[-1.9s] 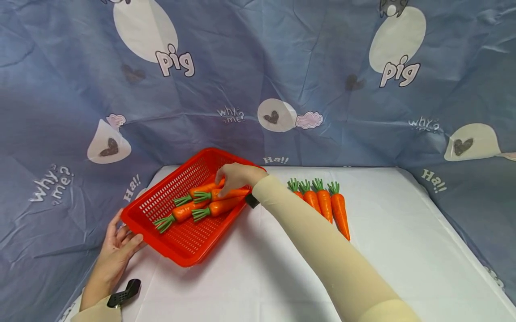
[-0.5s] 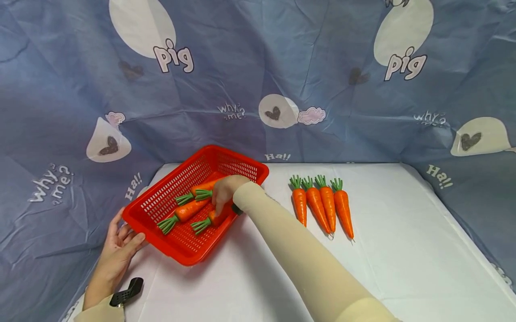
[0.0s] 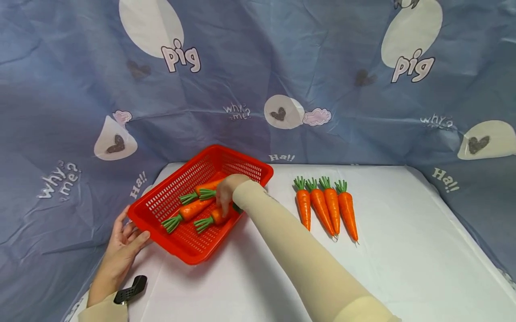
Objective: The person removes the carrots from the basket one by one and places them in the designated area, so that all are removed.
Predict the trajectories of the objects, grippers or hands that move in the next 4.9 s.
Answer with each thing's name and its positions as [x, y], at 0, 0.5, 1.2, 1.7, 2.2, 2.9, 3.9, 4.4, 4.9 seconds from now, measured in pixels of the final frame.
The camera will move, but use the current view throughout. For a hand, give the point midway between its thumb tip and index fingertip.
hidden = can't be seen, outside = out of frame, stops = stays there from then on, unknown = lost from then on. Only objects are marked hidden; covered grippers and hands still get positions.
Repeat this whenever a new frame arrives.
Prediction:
orange toy carrot with green top: [223, 214] [222, 217] [224, 219] [225, 220] [220, 208] [218, 192] [237, 183] [261, 191] [284, 204]
right hand: [217, 212] [212, 215] [217, 217] [219, 219] [206, 210] [198, 191] [222, 173] [251, 179] [275, 189]

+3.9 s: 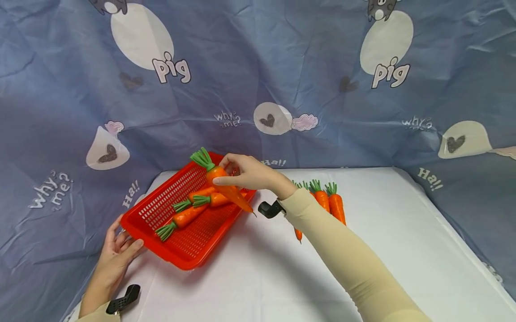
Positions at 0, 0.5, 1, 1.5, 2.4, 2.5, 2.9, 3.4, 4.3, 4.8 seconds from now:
orange toy carrot with green top: [227, 187] [251, 194] [274, 206] [289, 215] [313, 255] [312, 259] [315, 272] [313, 280] [308, 281] [307, 281]
right hand: [213, 178] [242, 182] [265, 192] [281, 200] [305, 237] [305, 241] [308, 254] [305, 263] [302, 263] [301, 263]

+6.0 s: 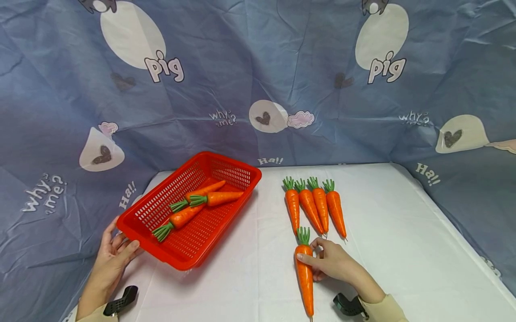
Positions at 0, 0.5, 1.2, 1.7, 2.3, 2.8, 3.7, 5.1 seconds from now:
right hand: [297, 256] [297, 257] [300, 254] [304, 251] [300, 232] [281, 218] [228, 197] [200, 194]

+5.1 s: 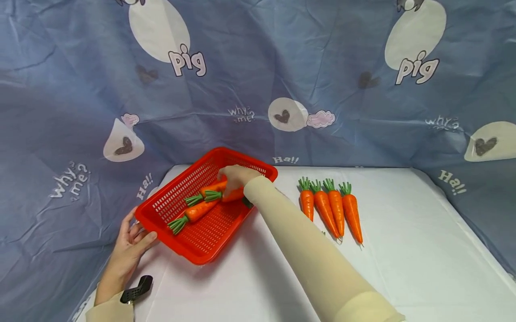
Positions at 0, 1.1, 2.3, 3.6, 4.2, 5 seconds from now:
orange toy carrot with green top: [234, 194] [233, 202] [232, 195] [251, 186] [278, 195] [324, 220]
right hand: [215, 190] [226, 205] [215, 197] [232, 183] [264, 188] [311, 203]

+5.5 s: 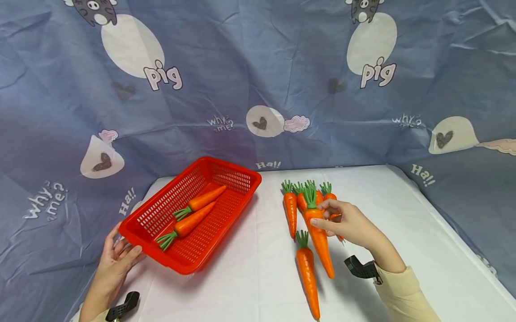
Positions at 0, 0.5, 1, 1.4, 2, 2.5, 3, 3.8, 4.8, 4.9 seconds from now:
orange toy carrot with green top: [320, 240] [326, 254] [326, 264] [326, 266] [328, 269] [329, 271] [328, 273] [325, 277] [321, 281] [321, 281]
right hand: [309, 218] [315, 232] [315, 244] [314, 248] [315, 251] [316, 253] [315, 255] [314, 260] [319, 255] [321, 253]

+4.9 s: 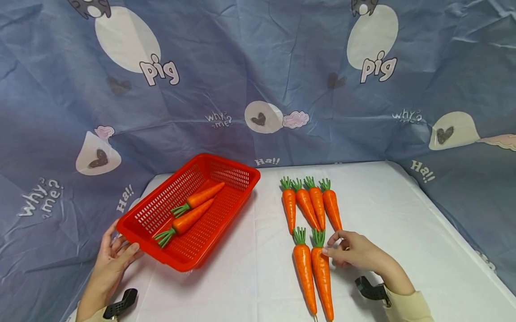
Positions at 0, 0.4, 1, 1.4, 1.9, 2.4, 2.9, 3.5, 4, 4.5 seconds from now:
right hand: [320, 250] [316, 235] [282, 211] [253, 201] [222, 200] [198, 201] [185, 205] [179, 218] [181, 220] [183, 222]

